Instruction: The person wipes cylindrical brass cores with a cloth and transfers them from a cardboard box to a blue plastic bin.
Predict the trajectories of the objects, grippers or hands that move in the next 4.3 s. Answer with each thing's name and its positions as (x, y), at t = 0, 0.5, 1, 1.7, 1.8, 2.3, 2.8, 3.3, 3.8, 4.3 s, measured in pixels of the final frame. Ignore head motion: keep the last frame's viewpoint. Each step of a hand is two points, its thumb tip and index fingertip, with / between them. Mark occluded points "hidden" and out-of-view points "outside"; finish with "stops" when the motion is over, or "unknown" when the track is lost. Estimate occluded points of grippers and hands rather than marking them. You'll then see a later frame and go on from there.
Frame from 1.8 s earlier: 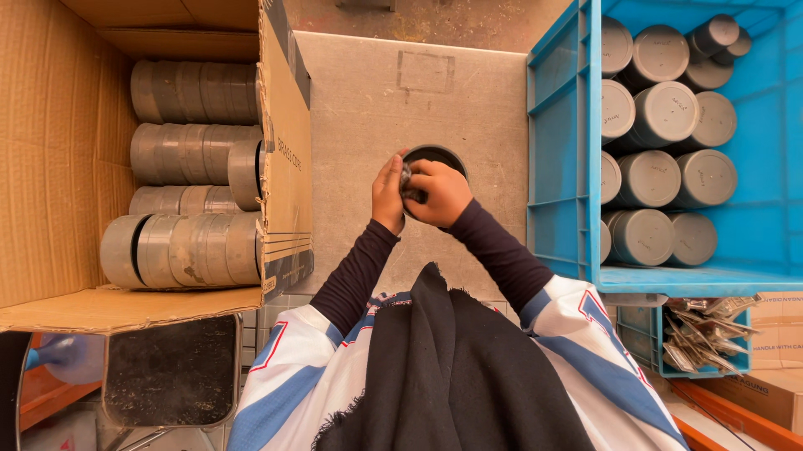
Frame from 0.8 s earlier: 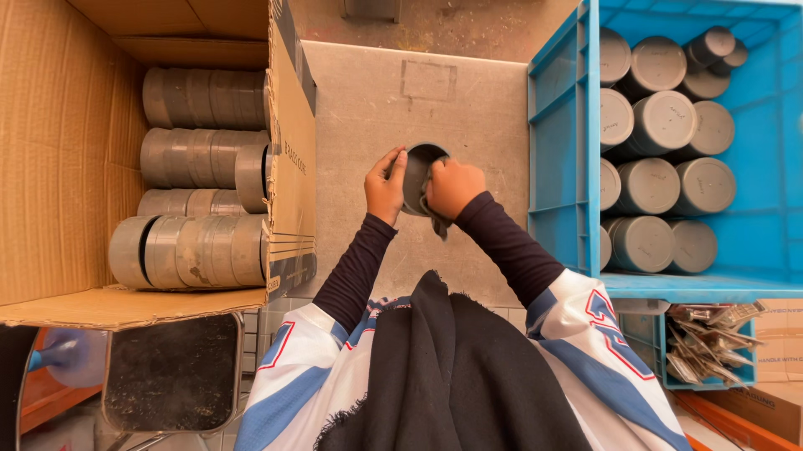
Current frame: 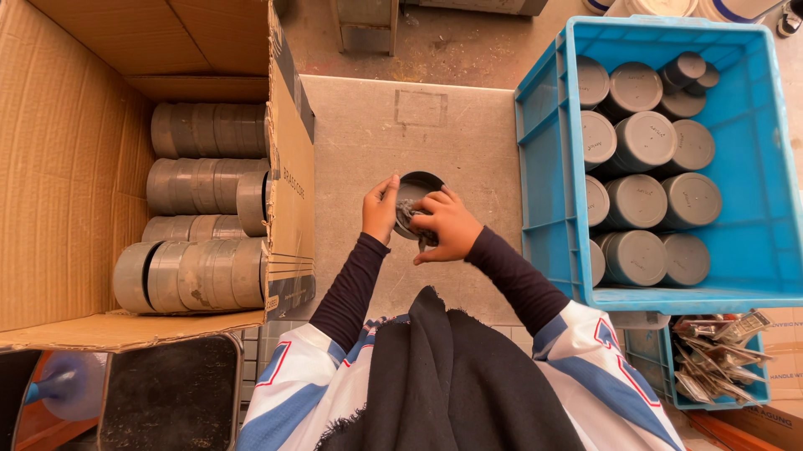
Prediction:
gray cylindrical cap: (420, 204) (435, 198) (418, 194) (413, 205) (413, 207) (412, 212) (429, 235) (400, 209) (404, 237) (403, 202)
gray striped cloth: (415, 218) (481, 166) (421, 165) (428, 205) (435, 192) (412, 186) (429, 190) (437, 225) (447, 234) (423, 255)
left hand: (401, 176)/(403, 175) (406, 165)/(427, 174) (385, 181)/(406, 183) (386, 187)/(412, 186) (387, 186)/(409, 181) (386, 176)/(408, 179) (408, 195)/(428, 209) (372, 196)/(385, 199) (380, 206)/(389, 215) (365, 186)/(380, 183)
right hand: (415, 260)/(418, 236) (464, 151)/(459, 166) (398, 204)/(396, 180) (394, 243)/(411, 220) (406, 231)/(426, 191) (385, 217)/(376, 200) (414, 196)/(417, 170) (454, 200)/(421, 188) (451, 213)/(435, 202) (407, 247)/(434, 223)

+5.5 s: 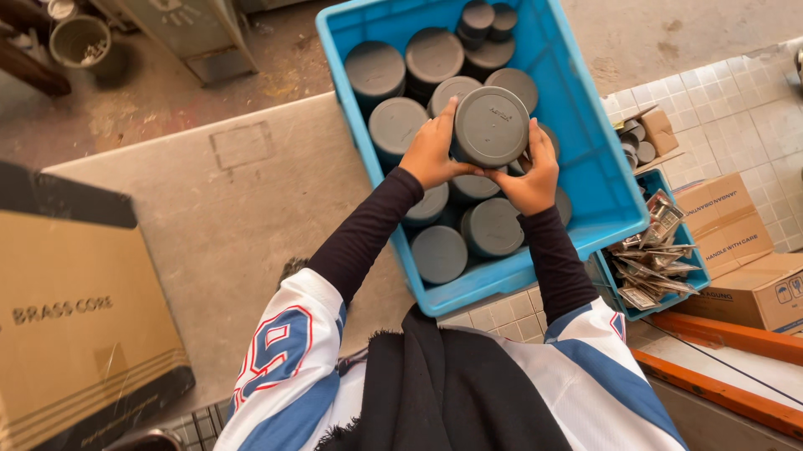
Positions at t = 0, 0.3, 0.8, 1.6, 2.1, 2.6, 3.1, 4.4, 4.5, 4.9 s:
gray cylindrical cap: (491, 127) (527, 84) (530, 74) (525, 80) stops
left hand: (500, 184)/(467, 88) (527, 135)/(519, 45) (528, 114)/(521, 38) (519, 126)/(511, 44) (529, 111)/(499, 25) (302, 126)/(208, 49) outside outside outside outside
right hand: (472, 168)/(537, 106) (500, 115)/(569, 69) (512, 94)/(565, 59) (512, 101)/(556, 67) (517, 88)/(578, 63) (275, 124)/(307, 75) outside outside outside outside

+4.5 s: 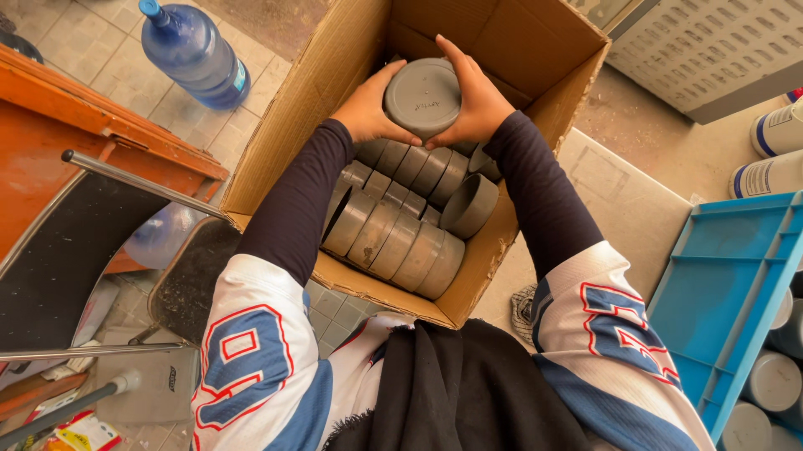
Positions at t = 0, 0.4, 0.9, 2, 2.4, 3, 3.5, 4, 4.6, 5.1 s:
gray cylindrical cap: (424, 98) (538, 125) (699, 249) (558, 283) (559, 282) (543, 285) (548, 283) (559, 280) (553, 287) (570, 286)
gray striped cloth: (524, 313) (524, 313) (524, 313) (589, 324) (578, 300) (553, 276) (558, 282) (564, 270) (569, 282) (580, 277)
left hand: (429, 153)/(415, 58) (519, 188)/(530, 70) (657, 289)/(703, 204) (550, 317)/(561, 256) (551, 317)/(563, 254) (534, 298)/(552, 256) (545, 297)/(559, 257) (560, 312)/(558, 256) (553, 309)/(553, 263) (569, 322)/(571, 259)
right hand: (426, 156)/(439, 39) (520, 193)/(593, 73) (657, 291)/(766, 220) (559, 320)/(587, 289) (596, 278)/(601, 274) (532, 283)/(538, 266) (532, 275)/(560, 251) (570, 250)/(575, 251) (551, 269)/(568, 257) (581, 263)/(591, 256)

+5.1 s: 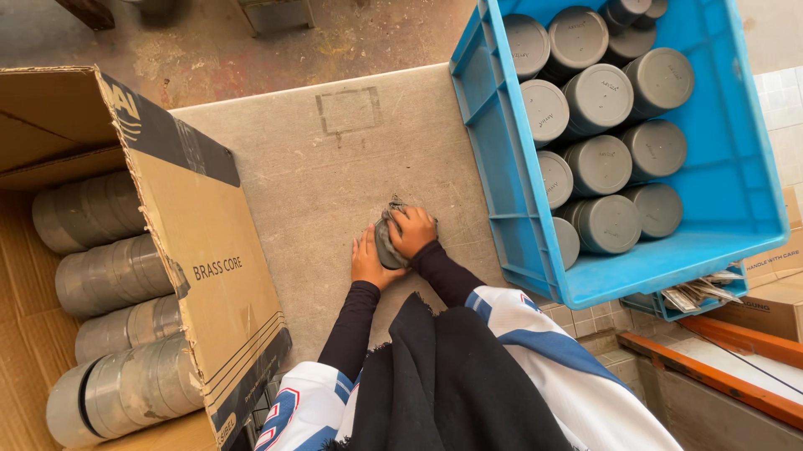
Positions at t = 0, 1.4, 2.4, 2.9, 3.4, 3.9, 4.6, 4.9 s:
gray cylindrical cap: (394, 243) (387, 245) (384, 236) (389, 269) (373, 263) (380, 252) stops
gray striped cloth: (401, 223) (399, 226) (403, 214) (355, 227) (376, 230) (399, 240) (389, 262) (391, 228)
left hand: (418, 273)/(376, 220) (408, 272)/(359, 218) (404, 249)/(373, 243) (375, 254)/(378, 254) (372, 258)/(354, 246) (401, 266)/(366, 236) (371, 239)/(355, 236) (387, 238)/(367, 241)
right hand: (380, 222)/(383, 209) (368, 246)/(369, 220) (406, 228)/(388, 205) (381, 264)/(341, 238) (377, 235)/(369, 223) (393, 238)/(391, 235) (388, 237)/(387, 239) (397, 231)/(390, 216)

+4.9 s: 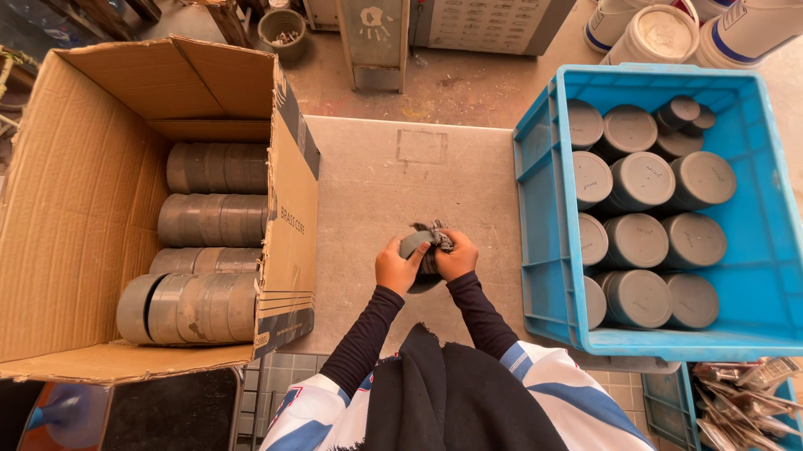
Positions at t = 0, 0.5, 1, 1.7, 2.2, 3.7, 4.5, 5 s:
gray cylindrical cap: (420, 259) (426, 255) (417, 237) (422, 237) (412, 255) (422, 251) (417, 247) (428, 263)
gray striped cloth: (435, 243) (445, 240) (417, 273) (424, 287) (417, 236) (428, 249) (465, 233) (434, 219)
left hand: (431, 245)/(411, 248) (444, 257)/(420, 244) (409, 236)/(397, 230) (419, 237)/(405, 230) (390, 233)/(405, 240) (411, 223)/(408, 230) (386, 221)/(397, 226) (398, 244)/(416, 246)
right hand: (439, 247)/(437, 233) (441, 247)/(444, 244) (418, 255)/(419, 254) (418, 263)/(420, 265) (406, 270)/(418, 243) (435, 268)/(443, 265) (459, 218)/(457, 222) (427, 212)/(426, 204)

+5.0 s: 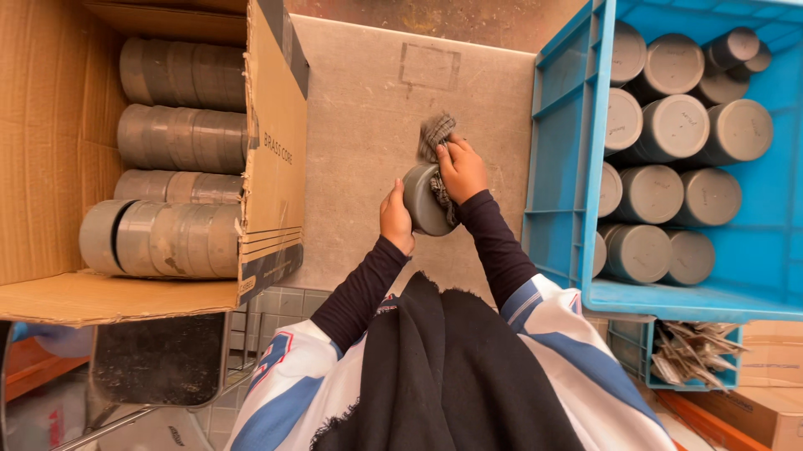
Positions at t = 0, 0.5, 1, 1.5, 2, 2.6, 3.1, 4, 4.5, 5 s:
gray cylindrical cap: (430, 200) (408, 193) (398, 186) (413, 211) (424, 230) (472, 196) (578, 185) (626, 184) (621, 179) (623, 176)
gray striped cloth: (438, 150) (399, 172) (436, 185) (456, 210) (470, 216) (466, 243) stops
left hand: (399, 178)/(418, 181) (386, 175)/(401, 171) (366, 181)/(376, 185) (392, 194)/(402, 195) (422, 191)/(424, 202) (445, 195)/(441, 162) (575, 259)/(568, 141) (589, 214)/(603, 158) (583, 174)/(593, 158) (596, 131)/(594, 150)
right hand: (434, 143)/(434, 132) (407, 182)/(404, 163) (439, 177)/(450, 178) (445, 180)/(430, 183) (450, 192)/(468, 195) (461, 238)/(504, 173) (550, 239)/(620, 191) (615, 220)/(656, 178) (607, 212)/(651, 169) (607, 215)/(652, 164)

